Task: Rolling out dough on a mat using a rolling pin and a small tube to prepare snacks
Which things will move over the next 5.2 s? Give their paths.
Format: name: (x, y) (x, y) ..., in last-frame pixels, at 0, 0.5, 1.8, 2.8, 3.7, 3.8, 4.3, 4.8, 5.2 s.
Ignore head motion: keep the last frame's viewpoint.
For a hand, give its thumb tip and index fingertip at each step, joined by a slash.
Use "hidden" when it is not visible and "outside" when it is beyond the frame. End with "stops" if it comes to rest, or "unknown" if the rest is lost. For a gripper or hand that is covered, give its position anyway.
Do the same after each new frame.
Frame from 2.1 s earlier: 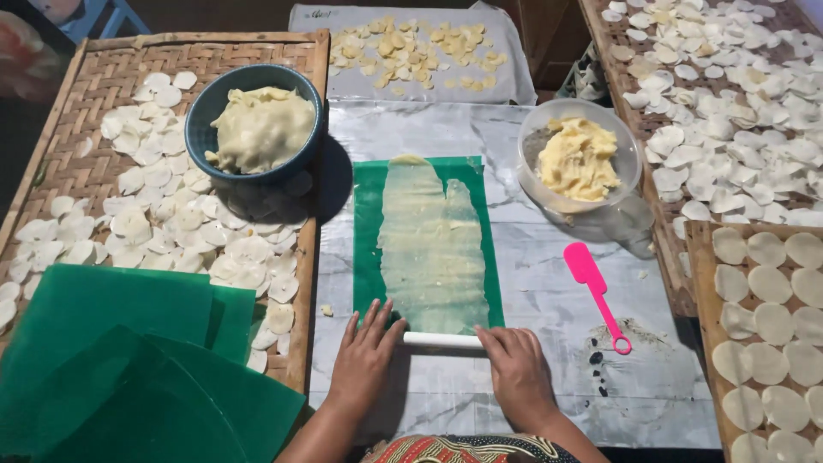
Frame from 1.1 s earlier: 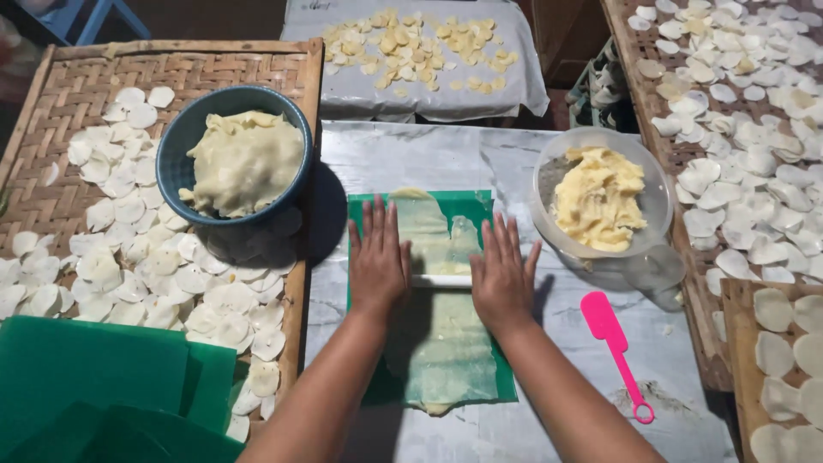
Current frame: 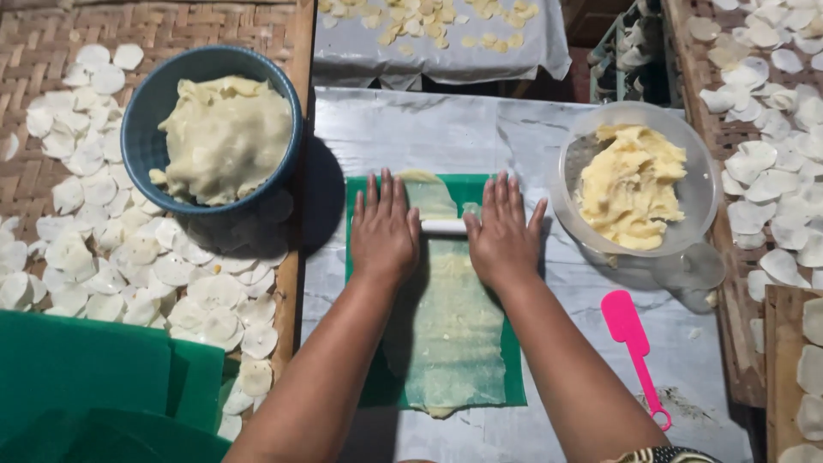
white rolling tube: (453, 226) (453, 229) (451, 183) (448, 189) (500, 207) (526, 261) (606, 312) stops
left hand: (417, 212)/(398, 179) (415, 208)/(390, 169) (407, 170)/(381, 127) (449, 300)/(428, 253) (307, 270)/(356, 240) (297, 272)/(351, 244) (634, 275)/(656, 192) (630, 246)/(647, 196) (623, 247)/(638, 204)
right hand: (466, 215)/(490, 183) (464, 220)/(495, 183) (462, 174)/(479, 148) (399, 161)/(416, 129) (528, 258)/(532, 238) (550, 306)/(554, 288) (665, 225)/(659, 216) (648, 198)/(649, 217) (640, 227)/(649, 223)

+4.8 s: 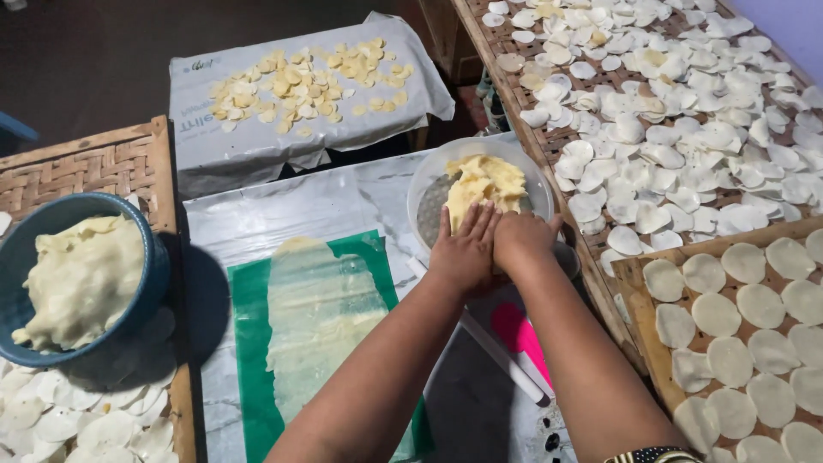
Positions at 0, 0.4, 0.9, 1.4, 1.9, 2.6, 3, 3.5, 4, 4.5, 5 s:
white rolling tube: (481, 334) (481, 334) (481, 334) (481, 334) (481, 334) (457, 328) (402, 408) (403, 408) (410, 421) (407, 443) (392, 390)
small lump of yellow dough: hidden (507, 235) (550, 236) (445, 324) (413, 370) (409, 351) (407, 341) stops
left hand: (495, 263)/(496, 212) (489, 265)/(493, 221) (510, 292)/(500, 199) (420, 379)/(437, 337) (394, 399)/(388, 384) (429, 395)/(405, 340) (314, 384)/(283, 347) (358, 406)/(338, 364) (357, 429)/(340, 388) outside/(349, 440) (351, 388)/(337, 353)
right hand: (497, 214)/(512, 228) (497, 243)/(510, 235) (557, 230)/(558, 227) (443, 340)/(445, 334) (412, 377)/(420, 347) (477, 363)/(477, 341) (428, 421)/(412, 404) (426, 427)/(437, 375) (429, 433)/(447, 377) (468, 447)/(443, 432) (412, 392)/(426, 345)

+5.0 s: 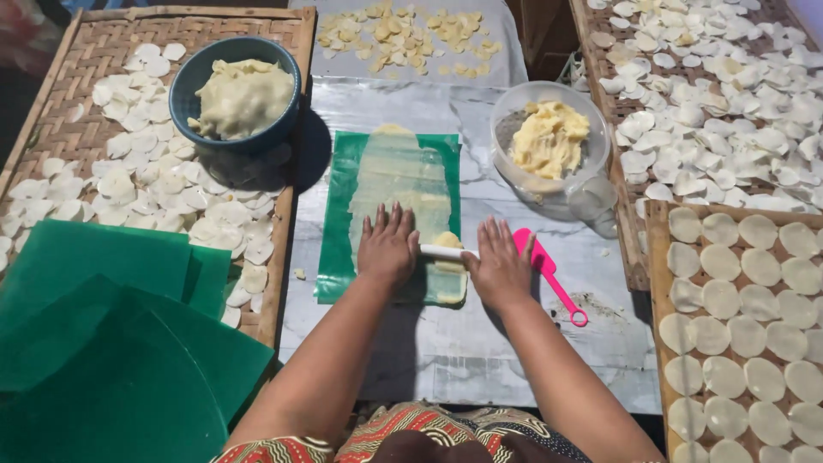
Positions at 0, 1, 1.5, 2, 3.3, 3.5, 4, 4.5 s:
white rolling tube: (445, 252) (450, 259) (444, 269) (439, 262) (451, 219) (448, 216) (449, 211) (436, 211)
left hand: (419, 233)/(410, 211) (404, 213)/(392, 185) (404, 242)/(393, 214) (413, 245)/(403, 216) (417, 207)/(411, 177) (417, 207)/(413, 179) (416, 207)/(408, 174) (347, 229)/(325, 205)
right hand: (463, 254)/(481, 227) (479, 225)/(496, 206) (467, 251)/(488, 226) (460, 260)/(483, 234) (478, 231)/(475, 214) (469, 232)/(481, 202) (461, 225)/(486, 196) (395, 216)/(415, 184)

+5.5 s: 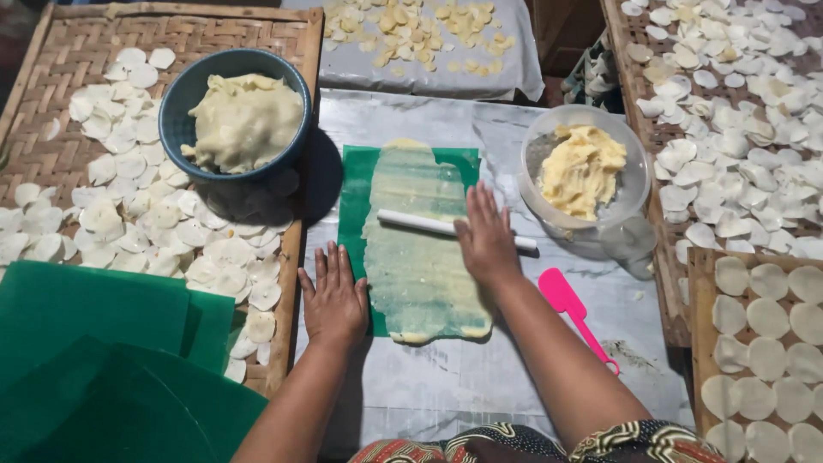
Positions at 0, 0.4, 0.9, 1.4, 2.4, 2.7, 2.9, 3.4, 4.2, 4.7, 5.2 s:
white rolling tube: (458, 230) (456, 212) (460, 214) (458, 238) (462, 195) (469, 201) (462, 198) (455, 205) (459, 204) (457, 223) (450, 226)
left hand: (364, 277)/(342, 249) (365, 278)/(341, 249) (368, 281)/(343, 252) (370, 278)/(345, 250) (440, 167)/(423, 140) (441, 194)/(432, 163) (458, 199)/(436, 164) (461, 259)/(452, 222) (441, 205)/(432, 174) (434, 236)/(427, 213) (578, 215)/(589, 173)
right hand: (456, 223)/(469, 189) (434, 208)/(456, 176) (436, 203)/(461, 174) (431, 264)/(457, 224) (462, 203)/(485, 172) (464, 228)/(492, 193) (493, 193)/(515, 161) (551, 204)/(541, 161) (474, 211)/(495, 182) (553, 204)/(551, 200) (585, 184)/(590, 199)

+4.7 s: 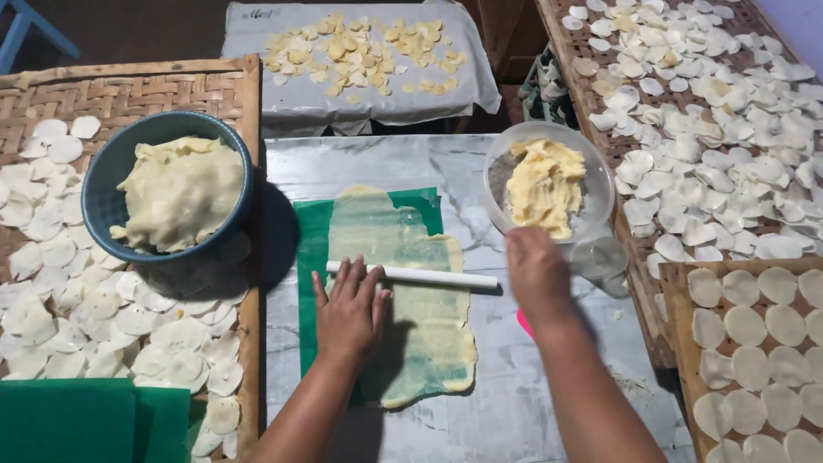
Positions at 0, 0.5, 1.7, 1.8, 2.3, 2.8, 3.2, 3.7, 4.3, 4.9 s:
white rolling tube: (413, 274) (405, 279) (405, 279) (405, 279) (405, 277) (388, 242) (381, 251) (384, 253) (382, 252) (384, 229)
small lump of yellow dough: hidden hidden (413, 235) (411, 232) (406, 226) (401, 220) stops
left hand: (388, 294)/(380, 269) (534, 249)/(539, 206) (384, 244)/(372, 214) (400, 236)/(390, 203) (427, 224)/(425, 184) (381, 231)/(372, 204) (372, 258)/(359, 229) (363, 265)/(344, 238) (365, 266)/(347, 234) (360, 198)/(337, 176)
right hand: (508, 245)/(505, 240) (538, 213)/(546, 225) (416, 243)/(432, 232) (414, 241)/(428, 237) (447, 295)/(444, 276) (415, 243)/(430, 211) (413, 268)/(431, 228) (409, 278)/(428, 238) (407, 273)/(435, 231) (399, 206)/(431, 176)

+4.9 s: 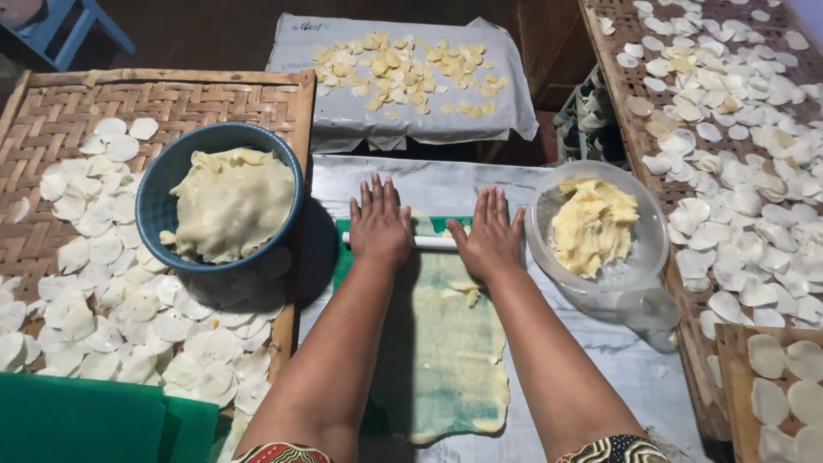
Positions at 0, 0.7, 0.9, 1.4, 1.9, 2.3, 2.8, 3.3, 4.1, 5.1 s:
white rolling tube: (430, 242) (431, 285) (431, 294) (433, 268) (435, 248) (429, 250) (437, 223) (440, 231) (440, 228) (446, 212)
left hand: (409, 207)/(387, 181) (417, 307)/(416, 277) (422, 312)/(419, 278) (427, 248)/(410, 210) (435, 387)/(424, 341) (437, 388)/(423, 343) (436, 389)/(421, 339) (409, 367)/(408, 323) (422, 206)/(398, 181) (420, 159)/(397, 134)
right hand: (448, 220)/(483, 192) (479, 304)/(476, 290) (462, 339)/(481, 296) (452, 261)/(481, 226) (412, 235)/(418, 204) (404, 242)/(404, 217) (462, 189)/(468, 177) (485, 253)/(477, 236) (459, 205)/(481, 178) (466, 155)/(494, 139)

